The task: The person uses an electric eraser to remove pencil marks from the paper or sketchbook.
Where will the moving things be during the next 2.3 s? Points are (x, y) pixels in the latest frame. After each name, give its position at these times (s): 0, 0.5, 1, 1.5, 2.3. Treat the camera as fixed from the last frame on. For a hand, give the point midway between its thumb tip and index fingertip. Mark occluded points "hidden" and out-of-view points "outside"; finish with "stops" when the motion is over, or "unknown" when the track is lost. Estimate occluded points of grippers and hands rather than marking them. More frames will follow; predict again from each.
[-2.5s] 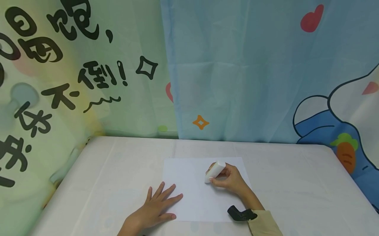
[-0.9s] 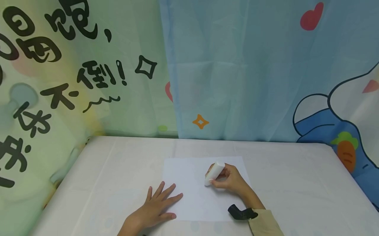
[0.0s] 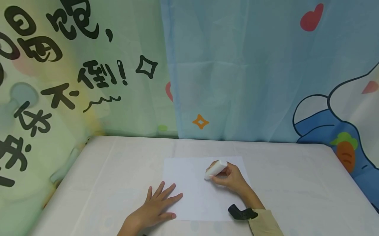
white electric eraser: (216, 169) (216, 168) (216, 169) (222, 164) hidden
right hand: (222, 168) (222, 167) (222, 167) (227, 160) unknown

